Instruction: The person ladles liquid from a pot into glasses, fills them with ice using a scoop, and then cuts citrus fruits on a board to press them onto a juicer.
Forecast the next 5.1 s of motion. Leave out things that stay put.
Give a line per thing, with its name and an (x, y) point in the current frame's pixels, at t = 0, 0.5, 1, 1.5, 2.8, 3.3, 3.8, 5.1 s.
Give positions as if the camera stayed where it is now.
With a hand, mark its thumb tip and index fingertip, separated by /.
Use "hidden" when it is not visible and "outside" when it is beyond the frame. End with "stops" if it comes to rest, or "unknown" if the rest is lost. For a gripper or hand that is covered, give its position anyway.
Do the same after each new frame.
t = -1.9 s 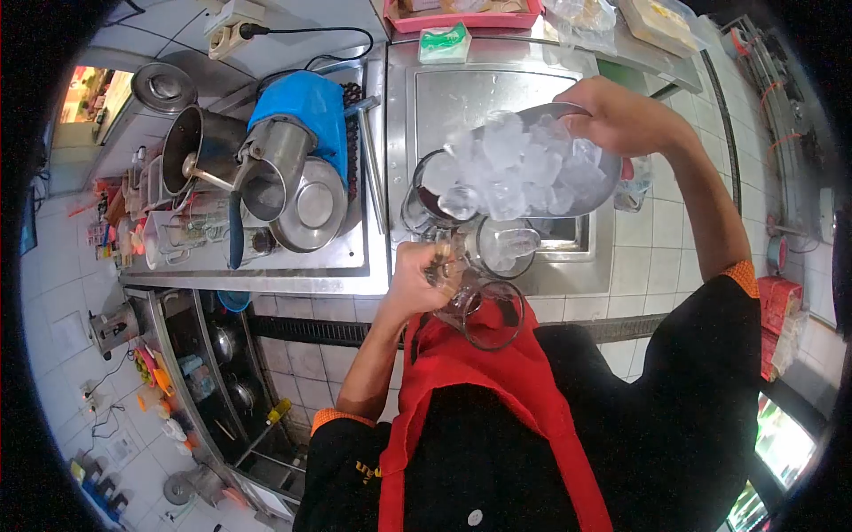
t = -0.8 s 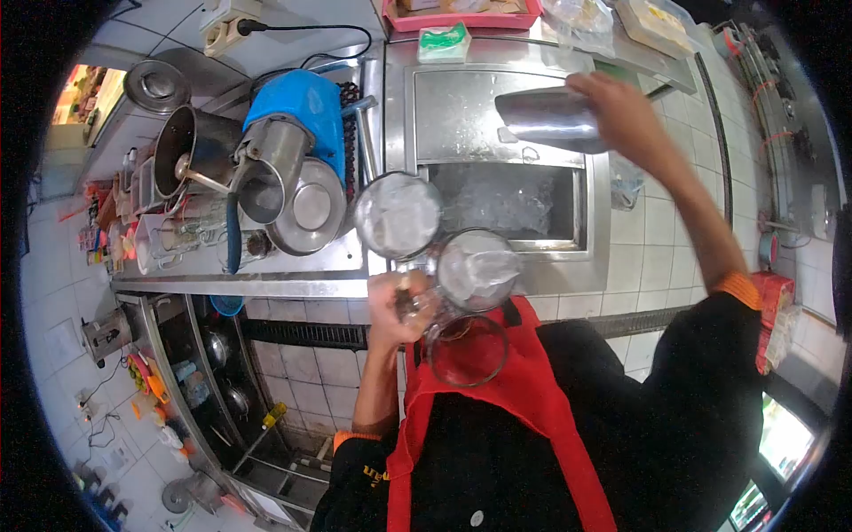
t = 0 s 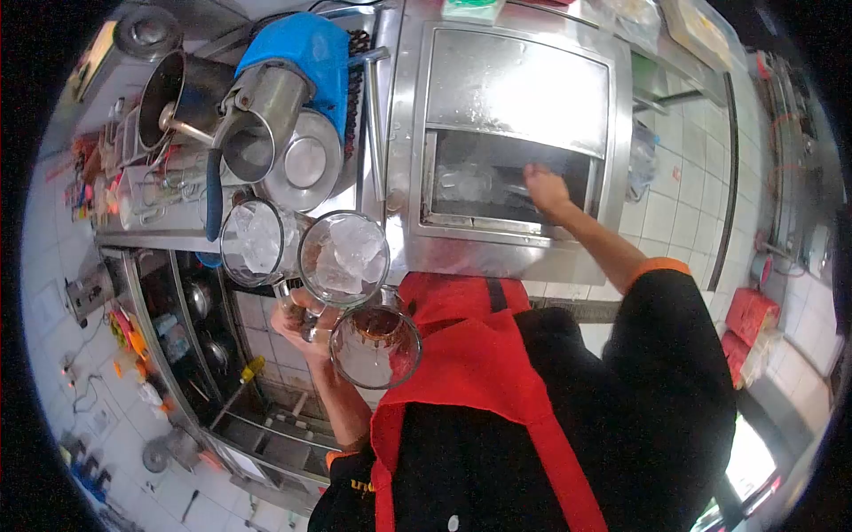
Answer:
metal ice scoop: (513, 184) (468, 184) (535, 195) (594, 213) (468, 180) (577, 186) (620, 213) (530, 177)
bunch of three glass mugs with dark liquid: (326, 279) (321, 240) (389, 190) (451, 164) (354, 220) (391, 189) (438, 169) (129, 327)
left hand: (331, 302)/(313, 308) (335, 281)/(320, 291) (380, 206)/(368, 217) (438, 178)/(422, 183) (348, 246)/(333, 253) (387, 197)/(375, 208) (433, 176)/(415, 188) (170, 303)/(171, 312)
right hand: (534, 179)/(535, 170) (497, 173)/(486, 160) (561, 173)/(554, 156) (651, 178)/(638, 176) (494, 166)/(489, 164) (610, 161)/(590, 140) (677, 176)/(666, 171) (548, 188)/(555, 182)

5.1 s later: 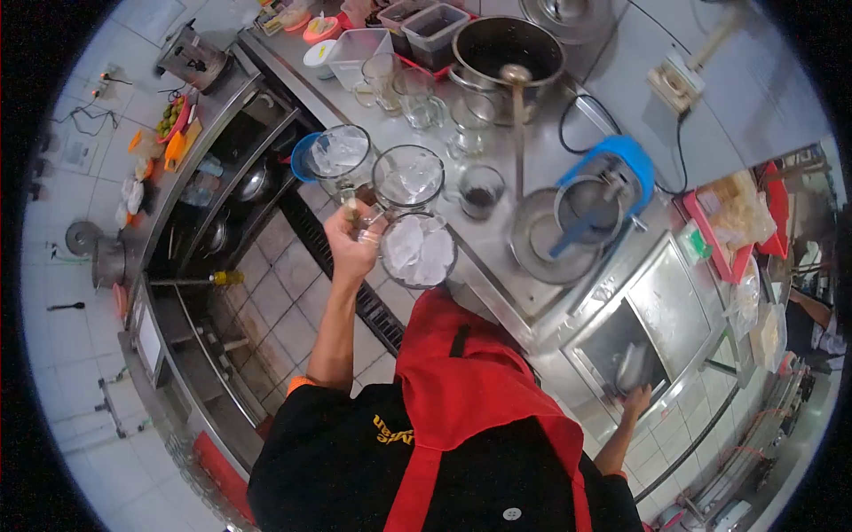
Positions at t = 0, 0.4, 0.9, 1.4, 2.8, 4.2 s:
metal ice scoop: (631, 366) (627, 410) (623, 422) (623, 374) (588, 344) (678, 397)
bunch of three glass mugs with dark liquid: (390, 194) (385, 133) (416, 129) (416, 134) stops
glass mug with dark liquid: (479, 190) (479, 190) (479, 190) (479, 190) (489, 299) (649, 354)
left hand: (384, 212)/(373, 219) (384, 150)/(376, 154) (416, 147)/(408, 149) (411, 157)/(404, 147) (455, 300)/(454, 290) (646, 330)/(643, 332)
right hand: (638, 380)/(639, 378) (625, 433)/(631, 423) (623, 441)/(626, 435) (630, 396)/(632, 391) (609, 342)/(608, 333) (700, 398)/(695, 393)

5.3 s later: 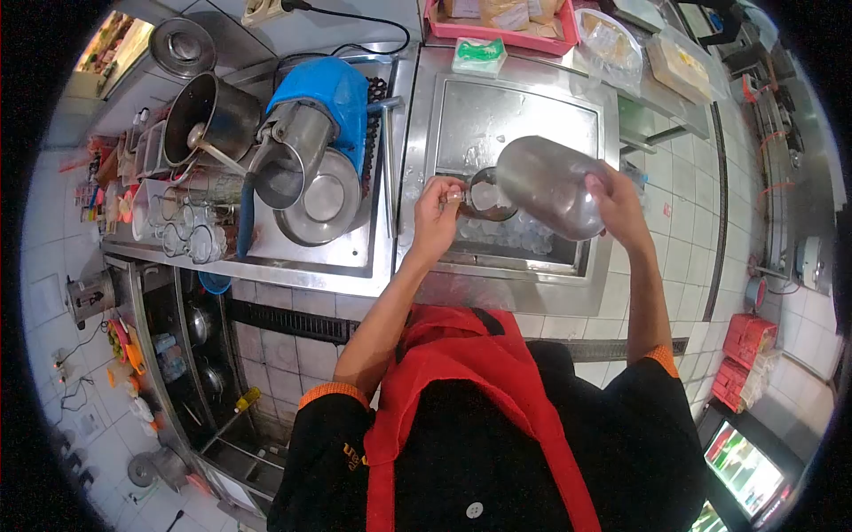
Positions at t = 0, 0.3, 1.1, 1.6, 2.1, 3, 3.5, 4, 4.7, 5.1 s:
metal ice scoop: (551, 186) (561, 174) (558, 186) (540, 184) (494, 220) (466, 223) (556, 208) (578, 202) (577, 209) (563, 207)
glass mug with dark liquid: (489, 194) (493, 194) (498, 188) (497, 185) (437, 175) (418, 194) (450, 198) (500, 202) (488, 210) (489, 214)
left hand: (457, 184)/(462, 187) (460, 184)/(463, 190) (462, 181)/(464, 185) (463, 180)/(463, 188) (403, 181)/(405, 177) (384, 202)/(384, 203) (418, 198)/(419, 201) (468, 195)/(469, 199) (455, 201)/(457, 208) (458, 201)/(455, 206)
right hand: (588, 177)/(584, 167) (601, 179)/(594, 164) (614, 187)/(610, 161) (604, 186)/(594, 154) (508, 213)/(507, 207) (488, 209)/(489, 207) (592, 184)/(586, 172) (613, 180)/(605, 179) (618, 215)/(607, 191) (616, 200)/(602, 169)

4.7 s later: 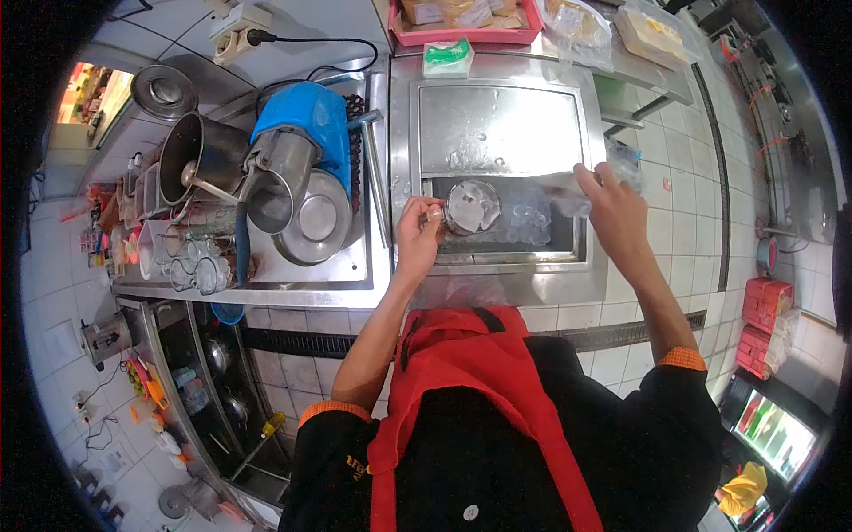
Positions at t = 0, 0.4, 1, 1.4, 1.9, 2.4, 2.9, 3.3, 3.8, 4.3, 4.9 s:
metal ice scoop: (559, 193) (533, 208) (516, 203) (524, 198) (483, 235) (437, 276) (407, 283) (408, 274) (468, 237) hidden hidden
glass mug with dark liquid: (471, 207) (472, 211) (451, 202) (407, 245) (253, 279) (250, 251) stops
pair of clear glass mugs: hidden hidden hidden hidden (165, 249) (165, 249) (165, 249) (167, 245) hidden hidden (186, 242)
left hand: (438, 203)/(441, 210) (439, 203)/(438, 207) (423, 206)/(420, 210) (378, 255)/(379, 258) (254, 294)/(256, 295) (257, 277)/(245, 274) (151, 255)/(150, 258) (183, 223)/(175, 229) (182, 242)/(178, 233) (195, 256)/(187, 252) (184, 267)/(176, 265)
right hand: (602, 192)/(587, 170) (592, 176)/(571, 147) (560, 176)/(551, 164) (592, 174)/(582, 161) (558, 216)/(554, 210) (523, 274)/(527, 264) (497, 281)/(502, 271) (491, 279)/(493, 268) (487, 247)/(502, 230) (217, 343)/(205, 350) (162, 247)/(161, 240)

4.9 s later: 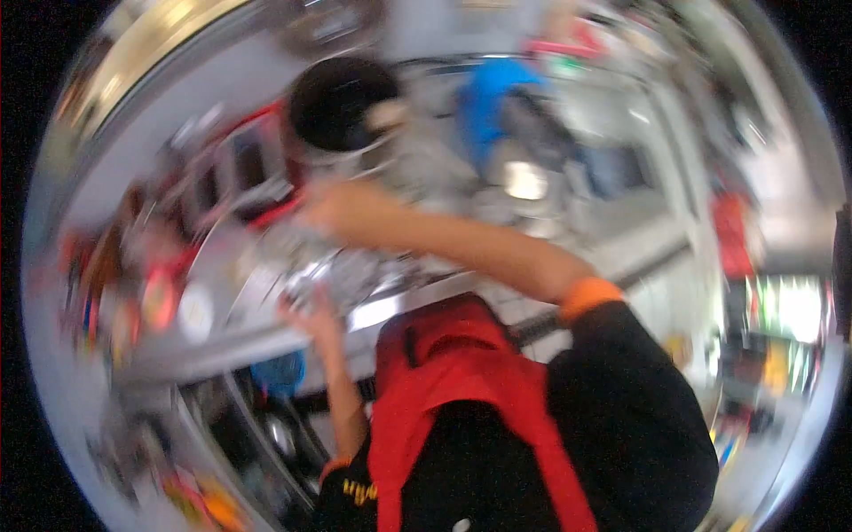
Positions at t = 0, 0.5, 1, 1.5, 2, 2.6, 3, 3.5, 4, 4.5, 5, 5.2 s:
pair of clear glass mugs: (296, 250) (273, 231) (292, 221) (311, 212) (322, 213) (318, 212) (312, 210) (292, 232) (590, 260) (675, 301) (684, 288) (685, 276)
clear glass mug: (408, 182) (408, 182) (408, 182) (403, 177) (399, 171) (428, 162) (454, 158) (644, 243) (679, 370) (688, 371) (691, 354) (691, 331)
left hand: (317, 279)/(286, 286) (313, 246)/(305, 242) (312, 231)/(295, 232) (314, 228)/(301, 229) (311, 230)/(304, 234) (313, 227)/(305, 229) (304, 220)/(282, 225) (273, 271)/(266, 291) (620, 310)/(599, 327) (680, 334)/(666, 344) (687, 324)/(678, 326) (693, 311)/(683, 314)
right hand: (326, 225)/(317, 216) (307, 192)/(309, 187) (333, 199)/(337, 187) (397, 171)/(410, 145) (422, 172)/(425, 161) (453, 166)/(455, 165) (482, 160)/(483, 162) (657, 252)/(650, 260) (681, 374)/(680, 370) (691, 376)/(685, 376) (700, 362)/(691, 367) (704, 338)/(695, 344)

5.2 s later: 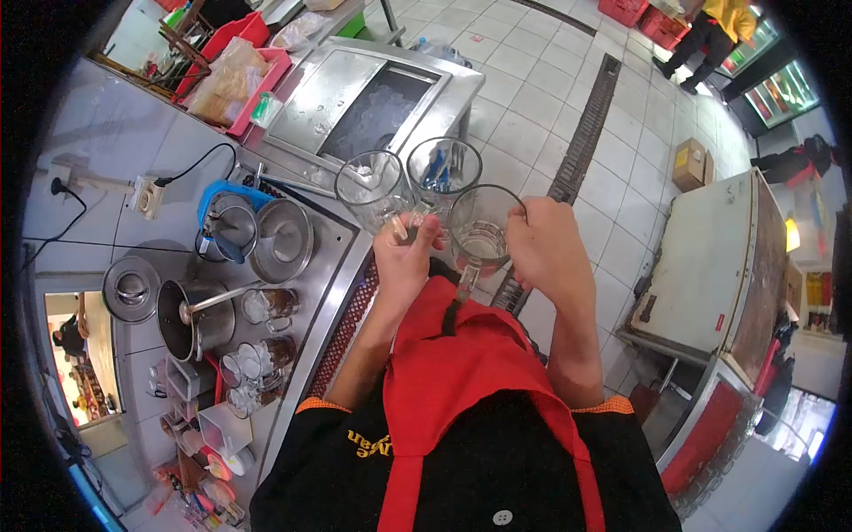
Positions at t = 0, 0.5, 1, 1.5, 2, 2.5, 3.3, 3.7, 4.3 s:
metal ice scoop: (385, 146) (385, 146) (385, 146) (384, 165) (387, 129) (384, 155) (350, 52) (327, 32) (329, 16)
pair of clear glass mugs: (409, 177) (384, 124) (347, 125) (344, 179) (347, 204) (368, 217) (342, 106) (344, 80) (343, 85)
clear glass mug: (485, 227) (465, 109) (410, 105) (415, 140) (406, 153) (417, 158) (399, 98) (396, 77) (399, 78)
left hand: (435, 213)/(438, 226) (431, 139)/(436, 141) (391, 136)/(383, 133) (388, 165)/(377, 170) (386, 183)/(387, 190) (405, 193)/(405, 199) (367, 118)/(362, 125) (364, 95)/(357, 100) (366, 100)/(366, 102)
right hand: (513, 216)/(520, 231) (486, 103)/(493, 111) (418, 90)/(429, 100) (385, 143)/(390, 141) (387, 117)/(380, 116) (387, 138)/(373, 142) (351, 34)/(341, 44) (333, 7)/(322, 21) (333, 0)/(314, 9)

